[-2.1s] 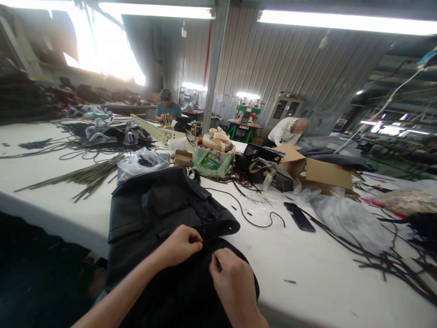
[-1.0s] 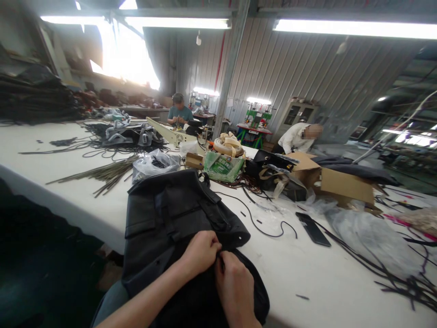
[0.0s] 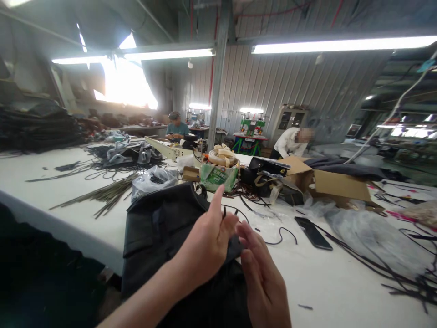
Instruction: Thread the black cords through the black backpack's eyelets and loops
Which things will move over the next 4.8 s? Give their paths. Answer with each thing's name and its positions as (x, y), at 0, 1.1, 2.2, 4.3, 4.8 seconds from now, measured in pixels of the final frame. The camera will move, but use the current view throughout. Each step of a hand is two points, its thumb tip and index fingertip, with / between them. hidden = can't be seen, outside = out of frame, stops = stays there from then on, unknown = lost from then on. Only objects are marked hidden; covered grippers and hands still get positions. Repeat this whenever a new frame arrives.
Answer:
black cord: (231, 214) (223, 252) (225, 255) (245, 178) (247, 216)
left hand: (232, 214)/(224, 187) (239, 261)/(223, 217) (231, 271)/(223, 222) (274, 121)/(285, 141) (266, 157)/(272, 176)
right hand: (242, 252)/(239, 228) (232, 255)/(220, 253) (227, 254)/(220, 252) outside/(289, 1) (243, 133)/(245, 128)

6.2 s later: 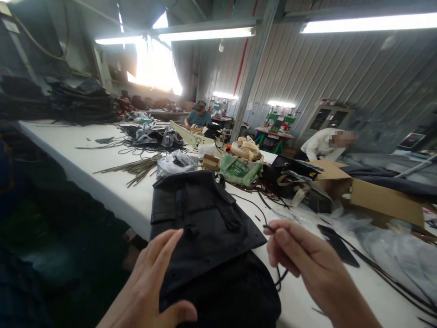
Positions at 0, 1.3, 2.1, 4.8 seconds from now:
black backpack: (208, 251) (197, 245) (205, 249) (199, 251)
black cord: (277, 269) (177, 252) (174, 274) hidden
left hand: (187, 288)/(181, 231) (158, 295)/(136, 266) (163, 278)/(171, 274) unknown
right hand: (275, 225)/(264, 229) (179, 251)/(177, 256) (178, 272)/(174, 275) (169, 270)/(176, 283)

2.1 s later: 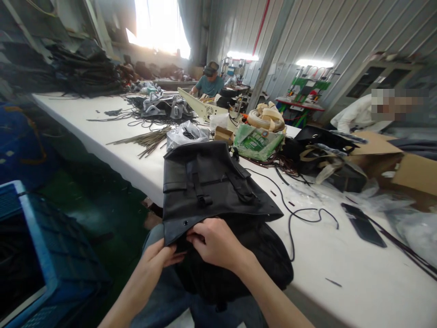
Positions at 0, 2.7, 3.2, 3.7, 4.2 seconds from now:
black cord: (187, 239) hidden hidden (156, 239) (180, 232)
right hand: (191, 237)/(187, 240) (183, 236)/(190, 247) (183, 238)/(185, 235) (186, 238)/(186, 233) (187, 239)/(185, 233)

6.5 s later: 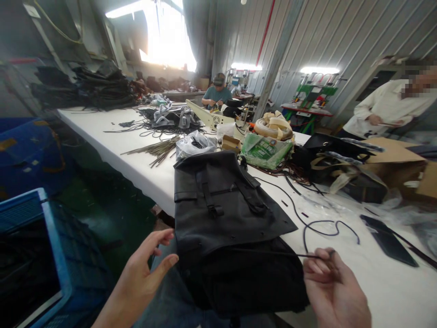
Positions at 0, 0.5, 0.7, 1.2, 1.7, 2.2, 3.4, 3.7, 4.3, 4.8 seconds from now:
black backpack: (229, 230) (229, 231) (229, 230) (229, 230) (228, 229) (229, 229) (234, 232) (234, 234) (236, 234) (237, 226)
black cord: (273, 252) (299, 246) (307, 262) (241, 249) (233, 241) (233, 242) (256, 208) (276, 222) (251, 218) (310, 240)
left hand: (174, 250)/(172, 231) (200, 267)/(203, 242) (213, 252)/(220, 239) (224, 240)/(230, 240) (224, 236)/(230, 237) (224, 238)/(230, 239) (273, 156)/(271, 169) (313, 181)/(307, 196) (264, 172)/(257, 176) (288, 267)/(298, 229)
right hand: (324, 246)/(328, 251) (327, 249)/(323, 246) (317, 255)/(321, 246) (245, 257)/(239, 251) (239, 246)/(232, 245) (239, 245)/(232, 245) (248, 250)/(240, 244) (249, 249)/(240, 243) (253, 257)/(246, 252) (312, 253)/(316, 252)

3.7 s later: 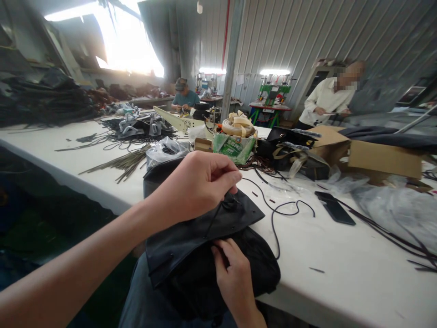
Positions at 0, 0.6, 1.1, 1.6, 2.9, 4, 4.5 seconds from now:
black backpack: (201, 235) (202, 235) (202, 227) (198, 226) (201, 227) stops
black cord: (214, 217) (211, 216) (274, 223) (278, 228) (274, 246) (243, 214) (251, 213)
left hand: (240, 173)/(240, 187) (217, 170)/(213, 175) (251, 253)/(256, 216) (262, 282)/(273, 267) (252, 266)/(254, 248) (240, 217)/(245, 224) (247, 215)/(249, 217)
right hand: (217, 247)/(209, 243) (220, 253)/(213, 250) (276, 234)/(280, 233) (283, 239)/(281, 237) (266, 251)/(257, 262) (253, 198)/(247, 200) (254, 197)/(249, 205)

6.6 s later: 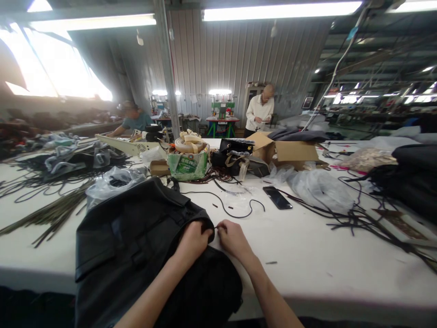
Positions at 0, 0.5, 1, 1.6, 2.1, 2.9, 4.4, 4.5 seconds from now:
black cord: (216, 227) (248, 217) (260, 218) (221, 232) (211, 221) (206, 230) (184, 314) (190, 289)
left hand: (210, 229)/(211, 232) (195, 290)/(197, 245) (192, 273)/(197, 250) (223, 252)/(215, 227) (222, 250)/(214, 226) (207, 226)/(214, 226) (178, 267)/(187, 258) (178, 264)/(188, 260)
right hand: (220, 229)/(218, 229) (282, 203)/(285, 204) (306, 198)/(311, 202) (217, 212)/(213, 214) (215, 218)/(210, 222) (214, 225)/(199, 222) (190, 311)/(183, 305) (197, 290)/(190, 288)

